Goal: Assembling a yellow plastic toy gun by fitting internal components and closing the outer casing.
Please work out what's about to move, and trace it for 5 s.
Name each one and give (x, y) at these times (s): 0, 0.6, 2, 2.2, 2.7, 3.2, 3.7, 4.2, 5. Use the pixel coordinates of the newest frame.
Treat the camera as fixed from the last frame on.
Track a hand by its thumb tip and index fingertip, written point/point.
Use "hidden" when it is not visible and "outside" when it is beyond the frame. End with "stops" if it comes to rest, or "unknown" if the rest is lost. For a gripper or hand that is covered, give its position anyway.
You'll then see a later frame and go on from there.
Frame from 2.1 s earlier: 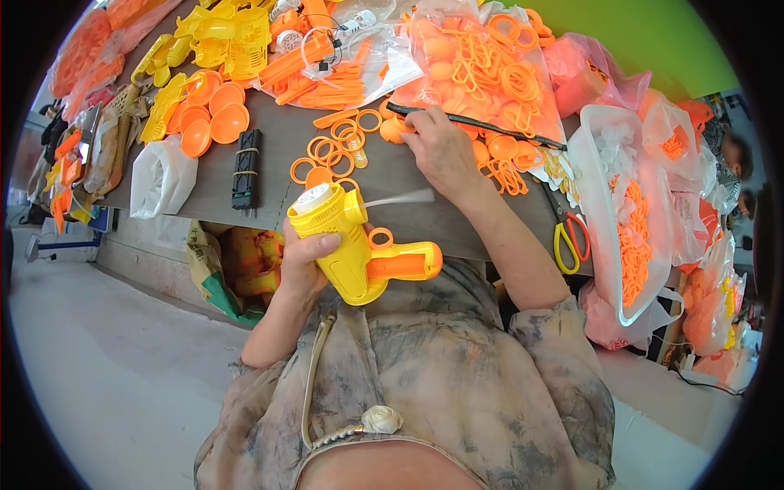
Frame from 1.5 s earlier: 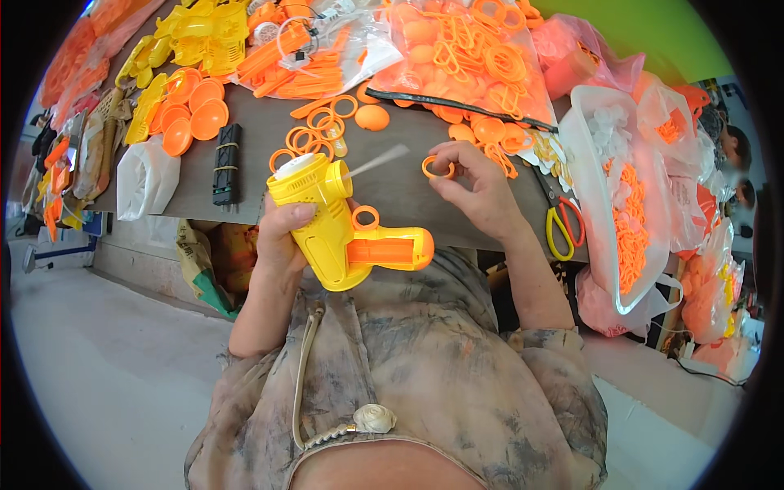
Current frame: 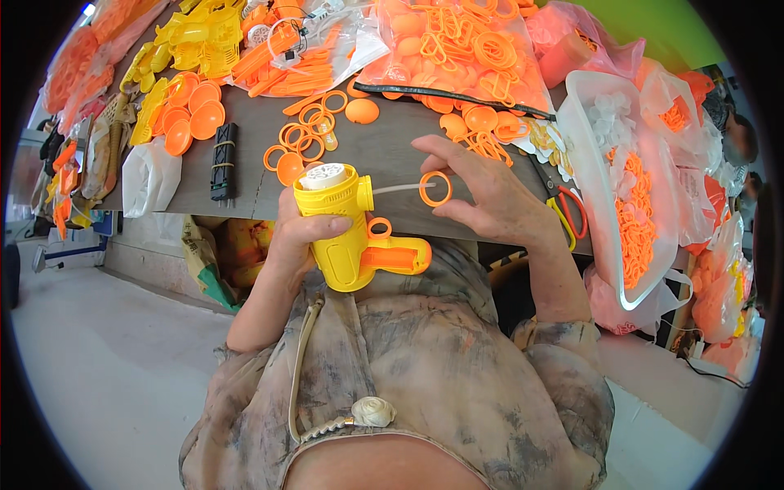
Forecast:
yellow toy gun: (343, 233) (359, 231) (372, 239) (380, 231) (372, 218) (376, 256) (367, 250) (387, 237) (398, 273)
small orange ring: (435, 189) (397, 195) (411, 212) (423, 204) (404, 194) (408, 241) (394, 230) (431, 231) (436, 263)
large orange nozzle ring: (494, 49) (494, 49) (494, 49) (494, 49) (491, 48) (431, 153) (404, 173) (392, 180) (404, 225)
left hand: (339, 225)/(348, 175) (368, 230)/(365, 181) (366, 256)/(386, 184) (385, 242)/(394, 186) (361, 226)/(379, 169) (370, 273)/(390, 217) (369, 263)/(375, 212) (410, 254)/(414, 189) (412, 280)/(423, 220)
right hand: (442, 208)/(419, 143) (398, 218)/(388, 147) (401, 240)/(412, 223) (411, 231)/(422, 216) (491, 68)/(498, 57) (433, 128)/(424, 130) (404, 199)/(399, 157) (406, 204)/(377, 156) (426, 228)/(389, 210)

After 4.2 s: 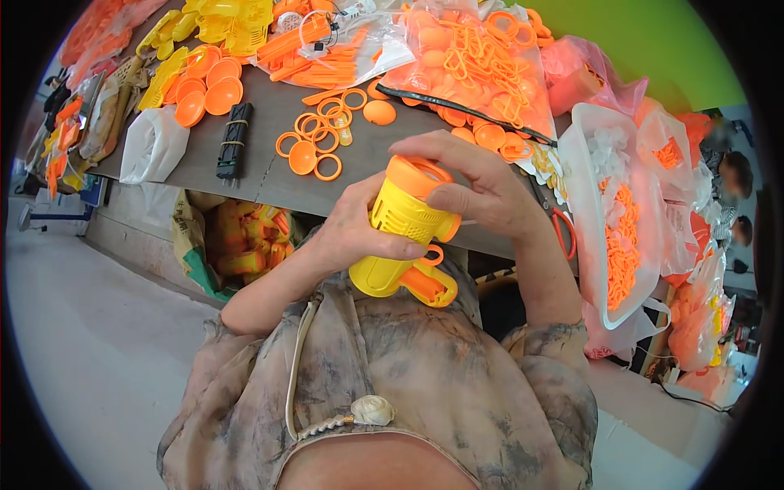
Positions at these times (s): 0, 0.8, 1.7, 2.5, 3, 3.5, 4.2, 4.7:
yellow toy gun: (399, 233) (402, 270) (397, 279) (425, 197) (418, 225) (415, 210) (420, 212) (404, 235)
small orange ring: (451, 228) (445, 259) hidden (471, 229) (459, 262) (447, 244) (454, 240) (451, 253)
large orange nozzle ring: (419, 176) (420, 223) (414, 241) (509, 185) (499, 216) (478, 204) (484, 203) (471, 214)
left hand: (420, 252)/(427, 191) (416, 278)/(429, 223) (410, 292)/(412, 216) (402, 212)/(399, 156) (403, 252)/(387, 189) (394, 207)/(382, 181) (297, 89)/(290, 85) (394, 210)/(400, 194)
right hand: (426, 202)/(400, 154) (437, 228)/(401, 208) (418, 268)/(429, 235) (496, 183)/(478, 151) (522, 217)/(487, 182) (489, 198)/(471, 178) (486, 196)/(470, 178) (467, 214)/(448, 181)

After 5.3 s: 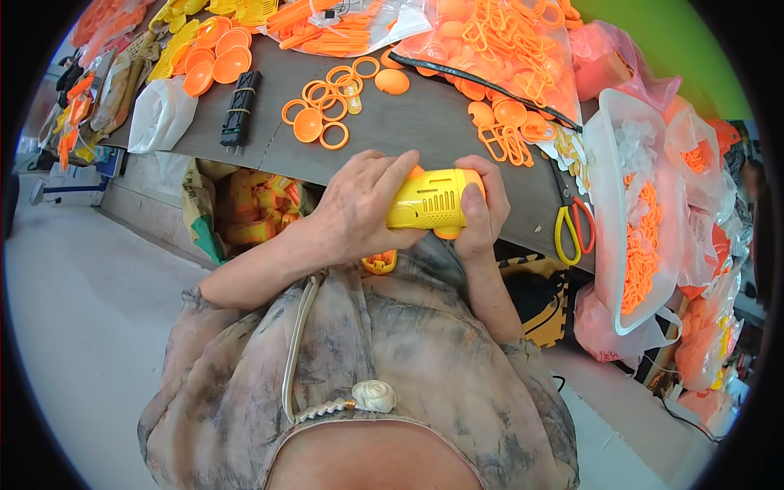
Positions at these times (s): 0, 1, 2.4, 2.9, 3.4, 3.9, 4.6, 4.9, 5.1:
yellow toy gun: (423, 205) (430, 204) (414, 198) (413, 175) (432, 157) (433, 170) (448, 149) (424, 169) (422, 194)
small orange ring: (447, 234) (470, 243) hidden (442, 217) (465, 202) (458, 212) (465, 209) (447, 229) (445, 249)
large orange nozzle ring: (474, 194) (520, 199) hidden (483, 184) (499, 156) (501, 179) (531, 188) (518, 206) (517, 226)
long orange trim strip: (415, 171) (434, 162) (425, 165) (421, 141) (459, 121) (445, 137) (444, 133) (444, 131) (434, 154)
orange dome cap: hidden hidden hidden hidden hidden (207, 63) (322, 89) (350, 133) (343, 173)
left hand: (418, 233)/(420, 154) (417, 244)/(400, 159) (396, 214)/(414, 164) (394, 196)/(399, 105) (369, 164)/(350, 92) (221, 61)/(209, 53) (300, 91)/(285, 94) (347, 140)/(359, 90) (355, 204)/(369, 118)
right hand: (472, 189)/(460, 165) (537, 195)/(503, 162) (441, 227)/(433, 155) (446, 209)/(443, 141) (509, 157)/(482, 138) (494, 181)/(487, 151) (527, 187)/(521, 143) (489, 223)/(519, 161) (476, 245)/(519, 176)

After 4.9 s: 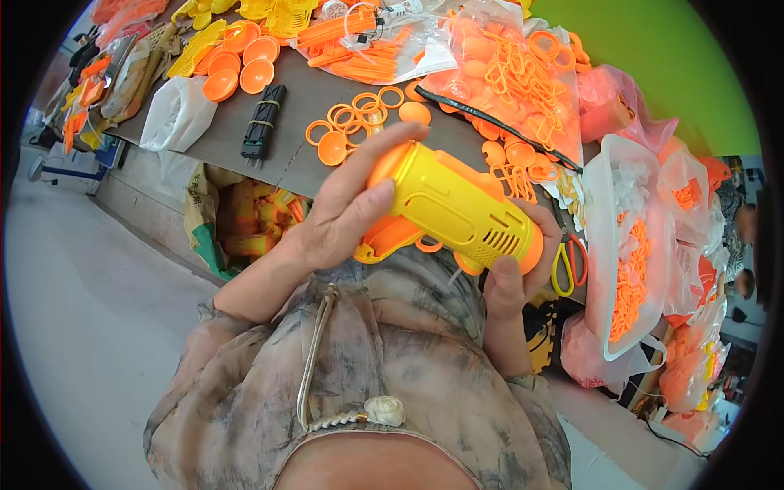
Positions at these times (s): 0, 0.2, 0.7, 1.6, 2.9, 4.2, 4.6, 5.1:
yellow toy gun: (451, 208) (449, 232) (419, 237) (403, 297) (427, 161) (442, 193) stops
small orange ring: (467, 265) (466, 283) (439, 283) hidden (460, 203) (463, 228) stops
large orange nozzle ring: (530, 247) (530, 266) (496, 267) (476, 328) (495, 181) (497, 207) stops
long orange trim strip: (472, 175) (463, 197) (428, 203) (407, 282) (430, 119) (445, 160) stops
orange dome cap: (387, 168) (382, 207) (357, 211) (339, 275) (366, 132) (390, 175) stops
left hand: (385, 175)/(397, 127) (390, 237)/(410, 157) (385, 238)/(378, 172) (387, 197)/(428, 243) (384, 125)/(403, 111) (423, 203)/(417, 156) stops
right hand: (503, 261)/(529, 205) (491, 279)/(530, 219) (451, 280)/(499, 229) (429, 340)/(473, 291) (506, 145)/(476, 144) (514, 197)/(528, 189) (521, 196)/(531, 192) (518, 196)/(522, 193)

